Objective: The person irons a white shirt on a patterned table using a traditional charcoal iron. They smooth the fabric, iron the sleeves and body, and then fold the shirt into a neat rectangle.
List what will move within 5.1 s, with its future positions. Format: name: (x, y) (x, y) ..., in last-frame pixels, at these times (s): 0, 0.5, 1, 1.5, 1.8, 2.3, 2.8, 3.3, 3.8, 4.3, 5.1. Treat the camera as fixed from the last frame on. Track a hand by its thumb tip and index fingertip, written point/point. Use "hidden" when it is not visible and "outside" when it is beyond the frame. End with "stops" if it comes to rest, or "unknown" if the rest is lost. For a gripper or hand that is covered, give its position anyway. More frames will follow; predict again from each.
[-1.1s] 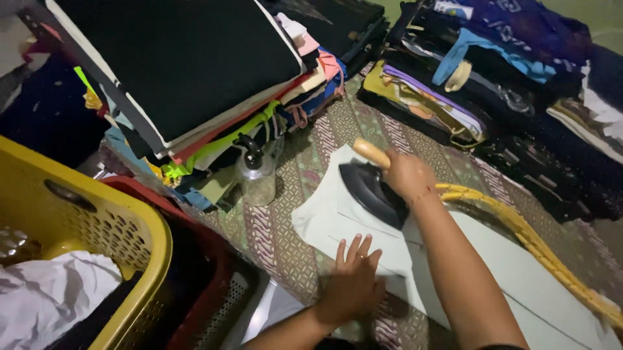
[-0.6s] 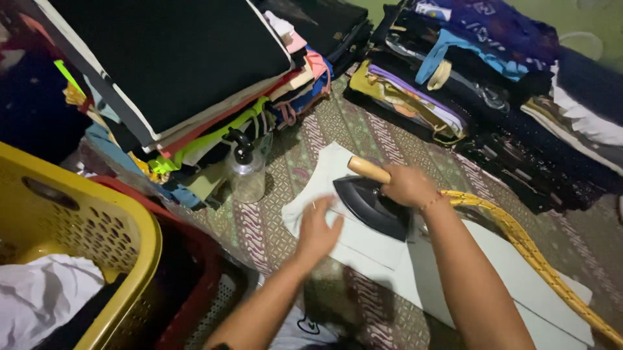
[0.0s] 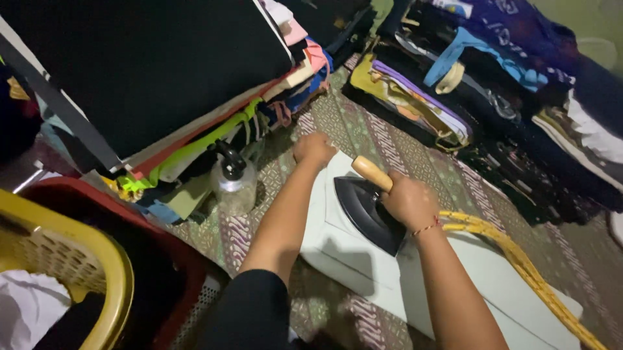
black iron with wooden handle and yellow hose: (373, 209) (353, 171) (354, 197) (338, 233) (335, 244) (318, 246) (301, 252) (356, 344) outside (398, 306) (362, 286)
left hand: (332, 149)/(325, 146) (339, 244)/(323, 219) (317, 236)/(313, 222) (278, 242)/(270, 235) (275, 238)/(264, 236) (263, 239)/(250, 236) (229, 231)/(227, 220) (290, 223)/(296, 220) (320, 261)/(322, 230) (318, 261)/(317, 229) (321, 250)/(322, 232)
right hand: (386, 195)/(391, 184) (372, 150)/(373, 146) (363, 181)/(365, 168) (348, 217)/(349, 202) (345, 228)/(342, 213) (328, 228)/(326, 211) (312, 226)/(306, 219) (356, 329)/(361, 318) outside/(435, 347) (417, 295)/(416, 280) (378, 259)/(376, 254)

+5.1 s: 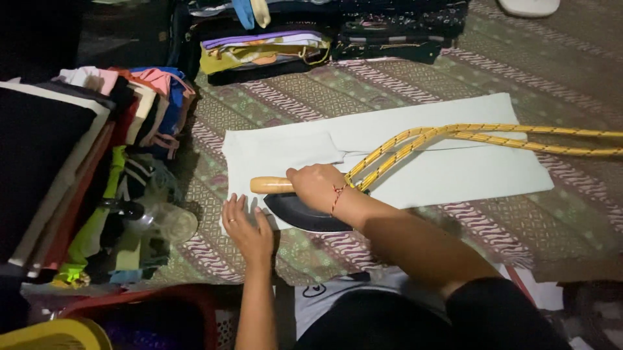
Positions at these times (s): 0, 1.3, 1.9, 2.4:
black iron with wooden handle and yellow hose: (306, 207) (318, 174) (284, 176) (270, 179)
left hand: (258, 209)/(245, 196) (253, 228)/(243, 217) (256, 224)/(241, 213) (249, 225)/(227, 218)
right hand: (299, 180)/(298, 178) (320, 155)/(313, 143) (278, 163)/(270, 157) (260, 157)/(257, 156)

